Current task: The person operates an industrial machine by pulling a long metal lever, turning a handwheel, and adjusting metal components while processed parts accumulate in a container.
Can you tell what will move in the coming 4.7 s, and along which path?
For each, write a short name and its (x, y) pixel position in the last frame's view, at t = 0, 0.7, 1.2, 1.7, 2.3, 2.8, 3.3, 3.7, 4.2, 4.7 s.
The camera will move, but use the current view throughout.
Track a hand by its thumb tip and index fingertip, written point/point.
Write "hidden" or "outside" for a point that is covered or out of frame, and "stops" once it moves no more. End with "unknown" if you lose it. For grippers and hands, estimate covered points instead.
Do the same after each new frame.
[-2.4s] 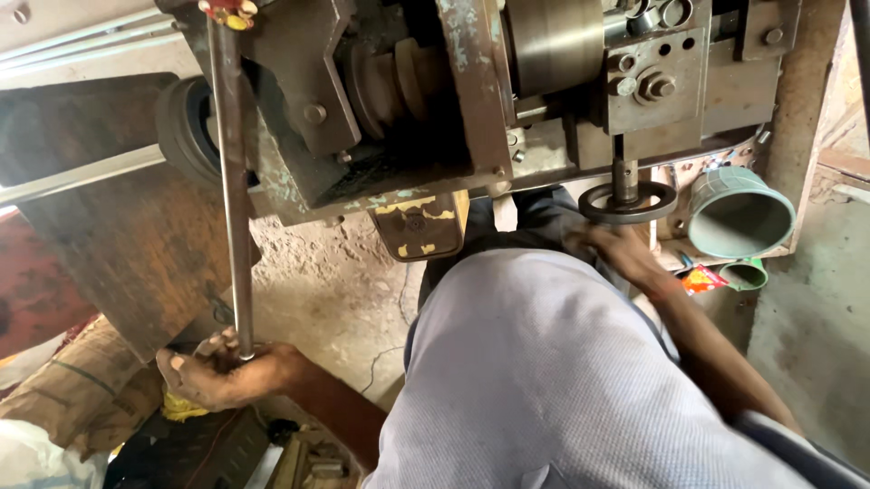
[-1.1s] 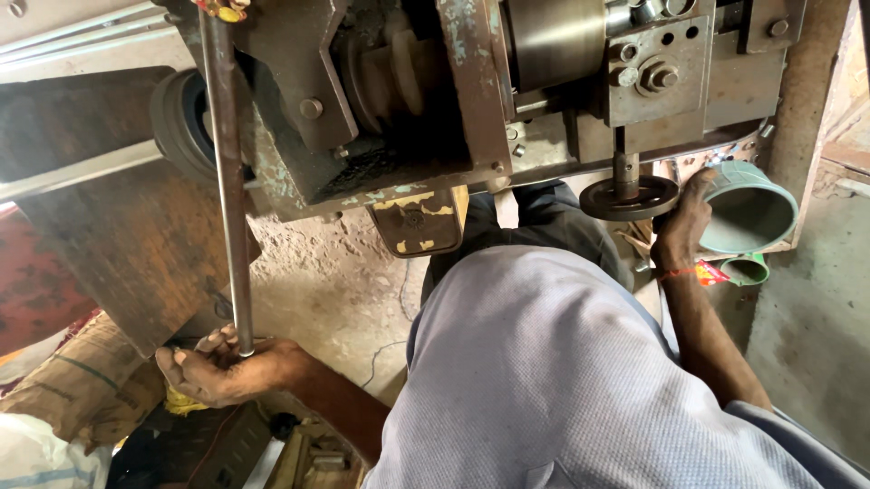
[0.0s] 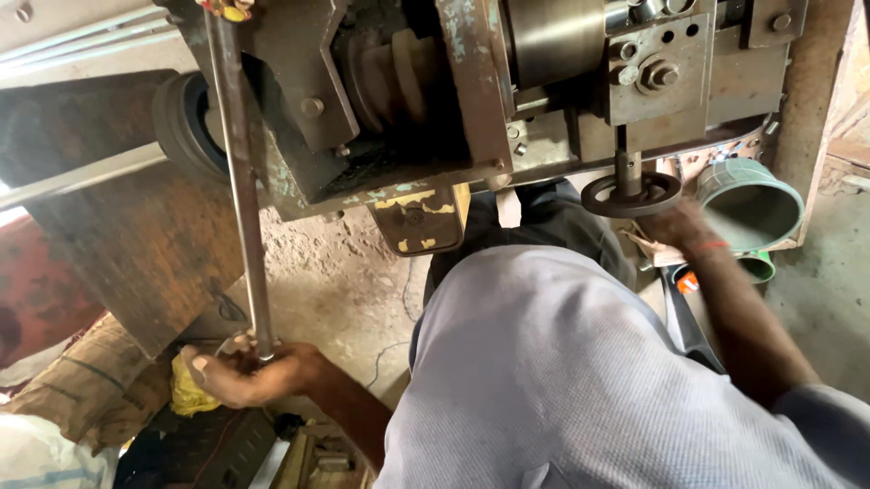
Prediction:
left hand: (224, 343)/(190, 362) (211, 342)/(181, 351) (200, 357)/(173, 349) (185, 363)/(166, 345) (182, 365)/(161, 349) (199, 358)/(174, 353) (186, 367)/(167, 346) (185, 367)/(169, 342) (195, 365)/(173, 343) (186, 363)/(167, 343)
right hand: (612, 218)/(610, 201) (636, 215)/(622, 223) (716, 181)/(670, 207) (705, 181)/(669, 211) (612, 241)/(603, 230) (604, 226)/(597, 229) (648, 207)/(626, 215) (715, 178)/(677, 210) (712, 174)/(673, 210) (637, 221)/(628, 214)

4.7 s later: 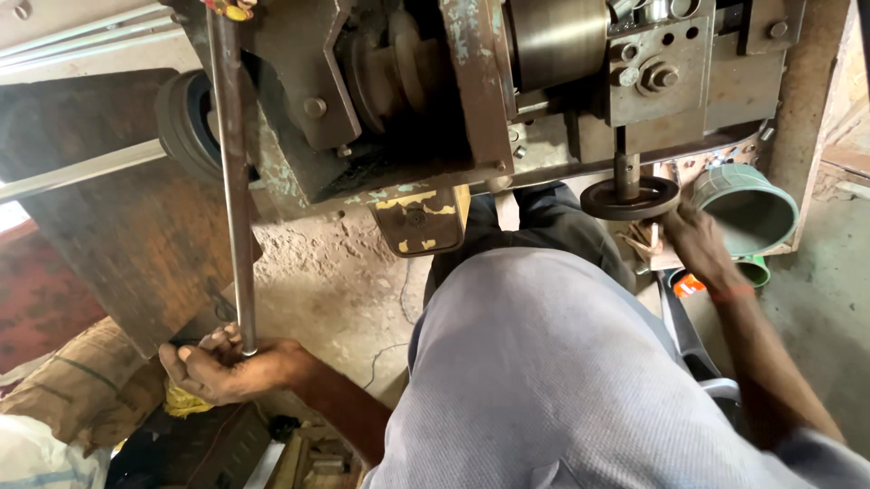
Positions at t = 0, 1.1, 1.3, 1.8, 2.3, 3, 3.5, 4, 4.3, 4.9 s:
right hand: (636, 224)/(627, 217) (629, 212)/(611, 212) (704, 188)/(656, 194) (711, 175)/(655, 194) (592, 217)/(596, 210) (611, 214)/(609, 212) (605, 215)/(595, 216) (711, 179)/(665, 204) (714, 173)/(664, 196) (619, 207)/(621, 201)

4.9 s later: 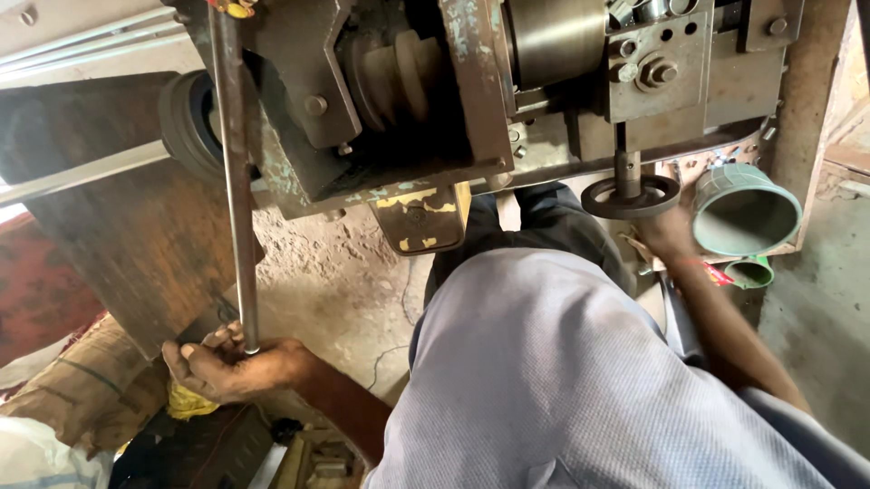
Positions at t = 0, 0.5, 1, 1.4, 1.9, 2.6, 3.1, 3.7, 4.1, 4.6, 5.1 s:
left hand: (186, 357)/(166, 339) (224, 352)/(201, 345) (185, 357)/(167, 339) (187, 358)/(166, 339) (187, 358)/(167, 341) (187, 359)/(166, 343) (187, 355)/(172, 337) (186, 359)/(169, 336) (187, 358)/(168, 336) (189, 359)/(169, 338) (202, 349)/(179, 343)
right hand: (620, 206)/(622, 200) (623, 203)/(614, 197) (619, 212)/(617, 199) (708, 188)/(663, 197) (716, 172)/(661, 191) (624, 229)/(612, 229) (605, 228)/(596, 224) (684, 192)/(649, 206) (718, 176)/(681, 205) (626, 207)/(629, 207) (614, 232)/(605, 226)

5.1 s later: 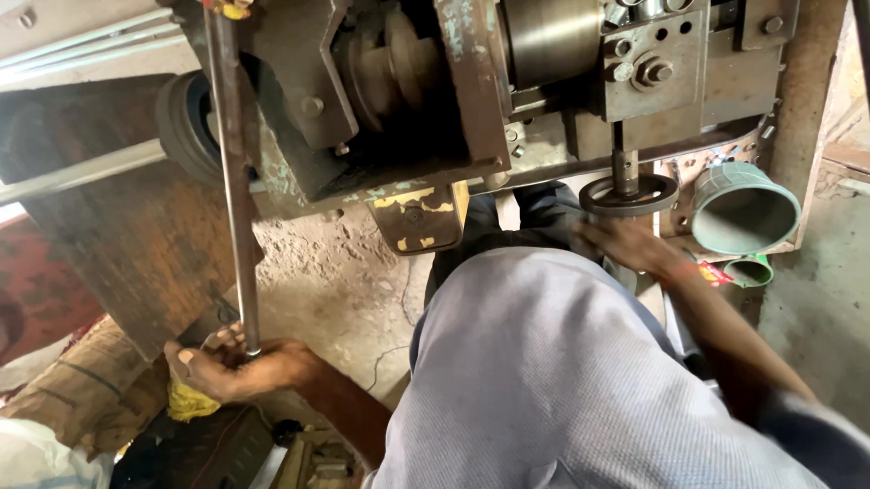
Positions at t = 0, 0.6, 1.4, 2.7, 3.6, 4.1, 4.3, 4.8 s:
long metal lever: (237, 187) (240, 187) (240, 186) (254, 186) (260, 193) stops
left hand: (200, 349)/(177, 343) (183, 357)/(167, 336) (186, 356)/(168, 338) (237, 341)/(200, 352) (263, 339)/(227, 354) (238, 345)/(228, 333) (254, 340)/(224, 353) (192, 359)/(180, 338)
right hand: (614, 233)/(604, 226) (635, 213)/(620, 205) (718, 179)/(681, 207) (634, 190)/(630, 192) (623, 209)/(618, 194) (608, 206)/(605, 197) (604, 210)/(603, 201) (628, 228)/(617, 225)

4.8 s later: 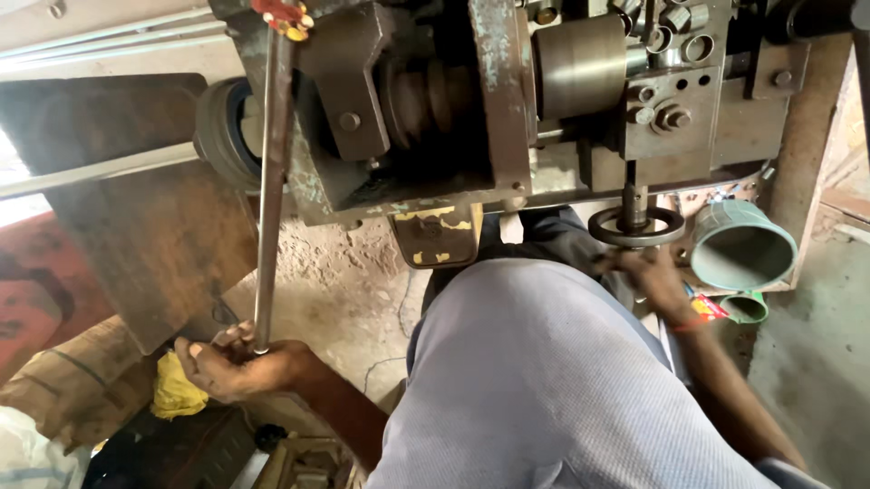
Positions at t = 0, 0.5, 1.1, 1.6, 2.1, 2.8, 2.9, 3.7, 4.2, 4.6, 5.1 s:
long metal lever: (270, 192) (272, 190) (261, 192) (255, 189) (258, 183) (261, 191) (257, 194) (256, 186) (255, 188) (257, 186) (255, 179)
left hand: (192, 357)/(179, 336) (192, 352)/(184, 328) (214, 345)/(184, 347) (199, 348)/(177, 341) (226, 325)/(190, 342) (222, 340)/(184, 346) (188, 356)/(176, 334) (191, 356)/(175, 333) (192, 356)/(178, 332) (194, 350)/(182, 328) (203, 344)/(182, 332)
right hand: (623, 249)/(612, 246) (641, 234)/(623, 248) (711, 206)/(673, 237) (710, 202)/(664, 218) (631, 235)/(625, 230) (603, 253)/(590, 247) (628, 244)/(613, 245) (706, 206)/(656, 231) (710, 199)/(648, 209) (595, 232)/(600, 228) (604, 245)/(601, 239)

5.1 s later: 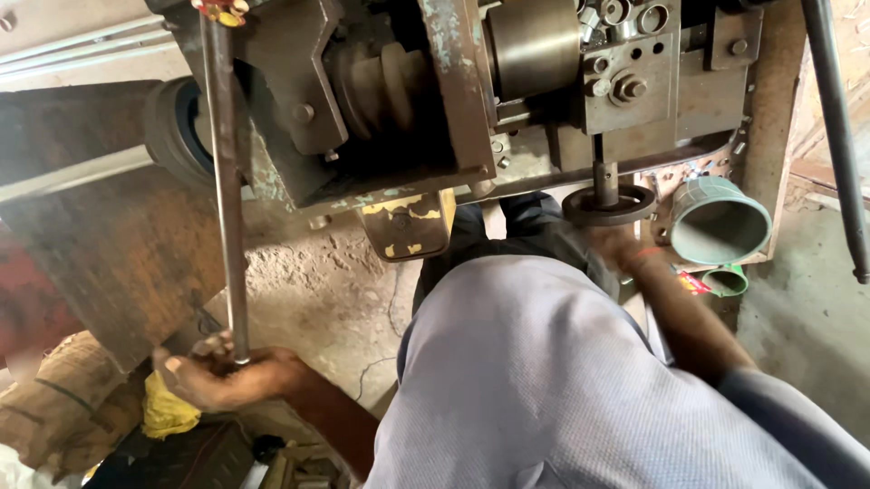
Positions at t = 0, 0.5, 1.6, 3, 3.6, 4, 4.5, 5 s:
left hand: (184, 361)/(163, 350) (169, 372)/(155, 348) (172, 368)/(157, 346) (173, 365)/(160, 351) (169, 373)/(154, 350) (170, 367)/(151, 347) stops
right hand: (589, 235)/(586, 230) (606, 235)/(596, 221) (688, 187)/(646, 211) (574, 236)/(564, 222) (585, 241)/(572, 243) (587, 222)/(585, 219) (689, 189)/(644, 211) (691, 182)/(643, 205)

